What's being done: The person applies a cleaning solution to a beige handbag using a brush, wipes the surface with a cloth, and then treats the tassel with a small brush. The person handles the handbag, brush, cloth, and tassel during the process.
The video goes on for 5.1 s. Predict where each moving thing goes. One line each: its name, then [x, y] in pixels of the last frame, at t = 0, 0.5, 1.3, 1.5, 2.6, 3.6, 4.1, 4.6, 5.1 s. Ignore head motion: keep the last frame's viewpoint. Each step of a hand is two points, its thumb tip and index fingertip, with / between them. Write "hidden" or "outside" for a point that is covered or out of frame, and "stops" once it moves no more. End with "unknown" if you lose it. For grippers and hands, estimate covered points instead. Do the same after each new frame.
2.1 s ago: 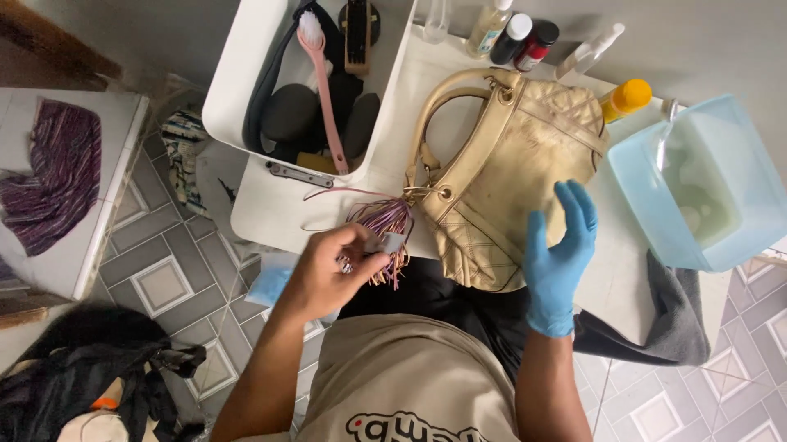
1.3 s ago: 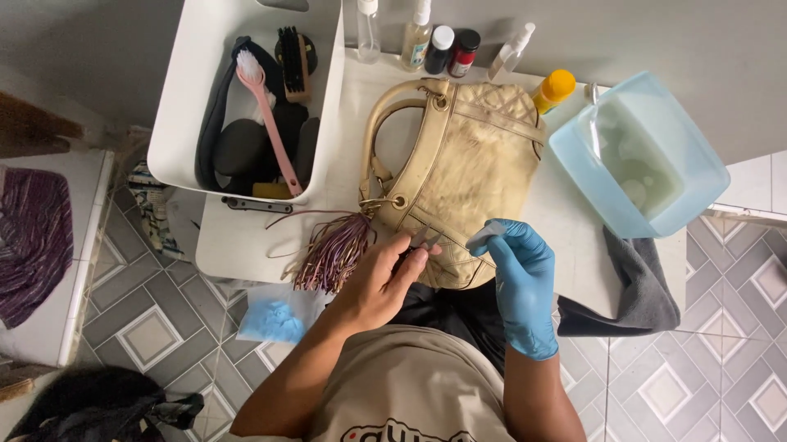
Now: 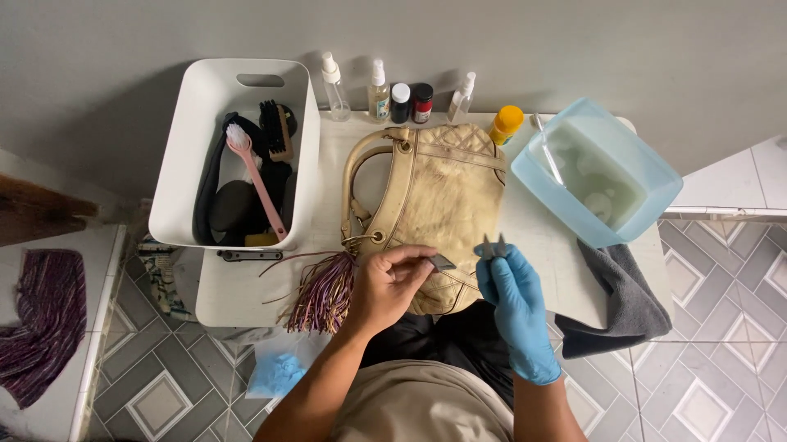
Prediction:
purple and gold tassel: [323, 291] [323, 291] [323, 291] [323, 291] [323, 291] [323, 291] [323, 291] [323, 291] [341, 292]
black thread snips: [493, 252] [456, 262] [453, 266] [444, 268] [246, 298] stops
small gray snips cap: [441, 262] [421, 241] [439, 258] [428, 261] [223, 287] stops
left hand: [429, 262]/[438, 252] [409, 246]/[407, 228] [438, 264]/[434, 242] [444, 274]/[434, 246] [213, 287]/[210, 278] outside [402, 255]/[421, 274] [392, 310]/[363, 220] [351, 284]/[343, 252]
right hand: [499, 256]/[481, 252] [452, 275]/[453, 243] [454, 282]/[466, 234] [448, 287]/[462, 230] [408, 324]/[410, 254] [410, 320]/[410, 254] [410, 314]/[412, 260] [405, 315]/[408, 254] [409, 304]/[412, 253]

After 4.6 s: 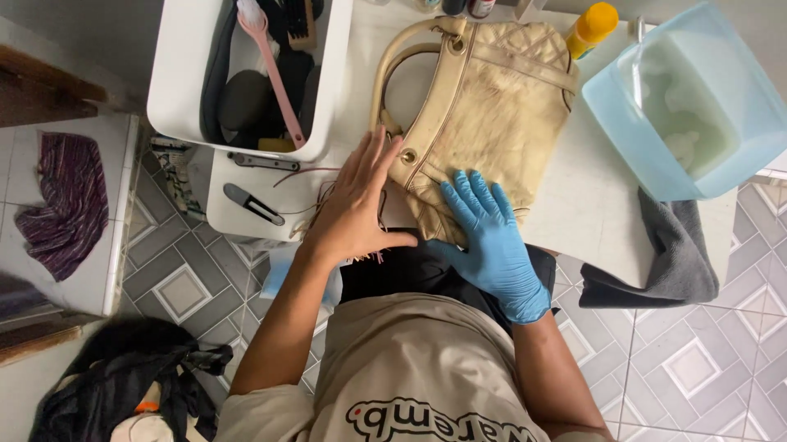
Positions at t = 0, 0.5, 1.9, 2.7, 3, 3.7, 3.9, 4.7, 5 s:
beige leather handbag: [484, 123] [487, 126] [487, 126] [480, 120] [474, 133] [517, 175] [489, 170] [448, 170] [448, 170]
purple and gold tassel: [330, 209] [359, 221] [376, 220] [349, 184] [379, 193] [506, 146] [472, 148] [470, 155] [511, 183]
left hand: [415, 241]/[396, 134] [372, 207]/[366, 171] [393, 215]/[386, 208] [362, 238]/[335, 250] [391, 263]/[346, 253] [450, 244]/[449, 231] [445, 218]/[448, 218] [465, 211]/[461, 196] [489, 272]/[509, 220]
right hand: [427, 247]/[441, 182] [435, 237]/[446, 181] [436, 242]/[450, 183] [471, 243]/[484, 182] [495, 254]/[500, 189] [613, 241]/[580, 204] [611, 234]/[576, 197] [529, 203]/[539, 175] [507, 188]/[506, 199]

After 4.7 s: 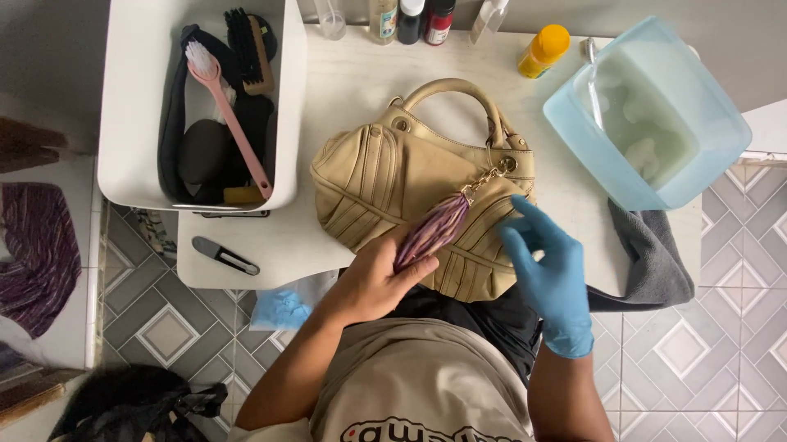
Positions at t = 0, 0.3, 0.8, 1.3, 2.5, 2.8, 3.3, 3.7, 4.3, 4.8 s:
purple and gold tassel: [433, 230] [474, 243] [471, 236] [459, 238] [445, 242] [443, 242] [433, 244] [442, 247] [434, 253] [426, 249]
small clear toothbrush: [594, 86] [594, 86] [594, 86] [594, 86] [594, 86] [594, 86] [589, 76] [665, 90] [653, 122] [502, 208]
left hand: [442, 252]/[437, 235] [473, 308]/[487, 255] [478, 211]/[466, 187] [451, 201]/[460, 169] [475, 198]/[466, 184] [471, 190]/[464, 181] [465, 196]/[463, 186] [481, 202]/[473, 191] [475, 204]/[476, 198] [472, 208]/[450, 187]
right hand: [506, 230]/[513, 200] [482, 218]/[483, 228] [495, 183]/[494, 164] [476, 204]/[476, 171] [484, 188]/[471, 178] [511, 197]/[505, 174] [593, 103]/[602, 83] [676, 111]/[681, 89] [663, 143]/[664, 125] [529, 223]/[519, 212]

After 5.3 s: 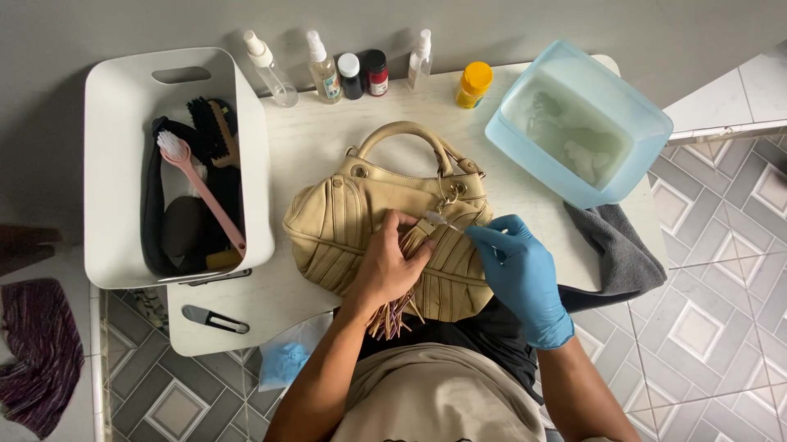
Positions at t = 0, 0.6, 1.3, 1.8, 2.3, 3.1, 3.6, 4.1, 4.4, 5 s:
purple and gold tassel: [400, 280] [403, 281] [406, 283] [408, 282] [405, 281] [405, 283] [405, 282] [416, 261] stops
small clear toothbrush: [457, 228] [462, 226] [466, 223] [465, 227] [463, 224] [457, 242] [455, 247] [466, 235] [470, 231] [453, 248]
left hand: [435, 242]/[413, 222] [430, 228]/[426, 232] [412, 226]/[414, 262] [412, 226]/[411, 266] [412, 224]/[413, 264] [411, 224]/[412, 263] [411, 227]/[411, 263] [434, 251]/[419, 244] [429, 254]/[413, 245] [428, 260]/[421, 245]
right hand: [483, 239]/[473, 235] [487, 242]/[476, 235] [487, 246]/[474, 237] [488, 245]/[473, 237] [488, 247]/[472, 238] [485, 256]/[470, 246] [483, 266]/[467, 255] [489, 249]/[471, 240] [494, 252]/[478, 243] [485, 257]/[469, 251]

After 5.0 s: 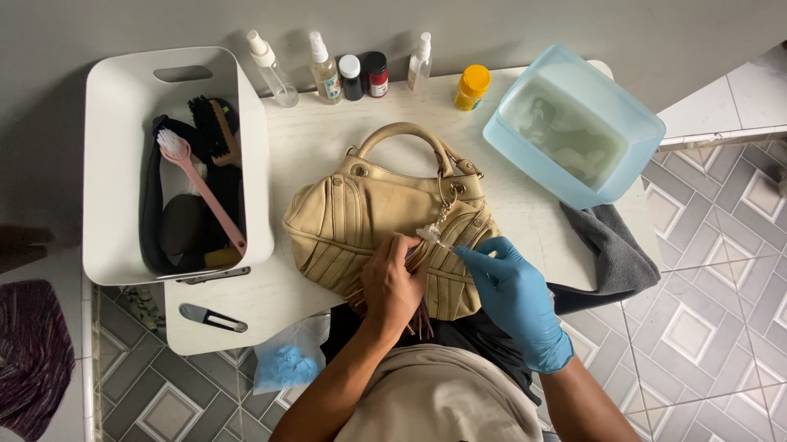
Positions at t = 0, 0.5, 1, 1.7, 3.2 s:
purple and gold tassel: [414, 264] [419, 271] [410, 264] [400, 290] [389, 288]
small clear toothbrush: [450, 247] [463, 243] [467, 230] [464, 225] [458, 234]
left hand: [425, 260]/[418, 245] [427, 257]/[429, 252] [426, 254]/[415, 243] [405, 246]/[415, 253] [399, 241]/[414, 260]
right hand: [481, 257]/[466, 250] [485, 257]/[470, 249] [492, 249]/[476, 241] [487, 246]/[470, 234] [483, 249]/[466, 237]

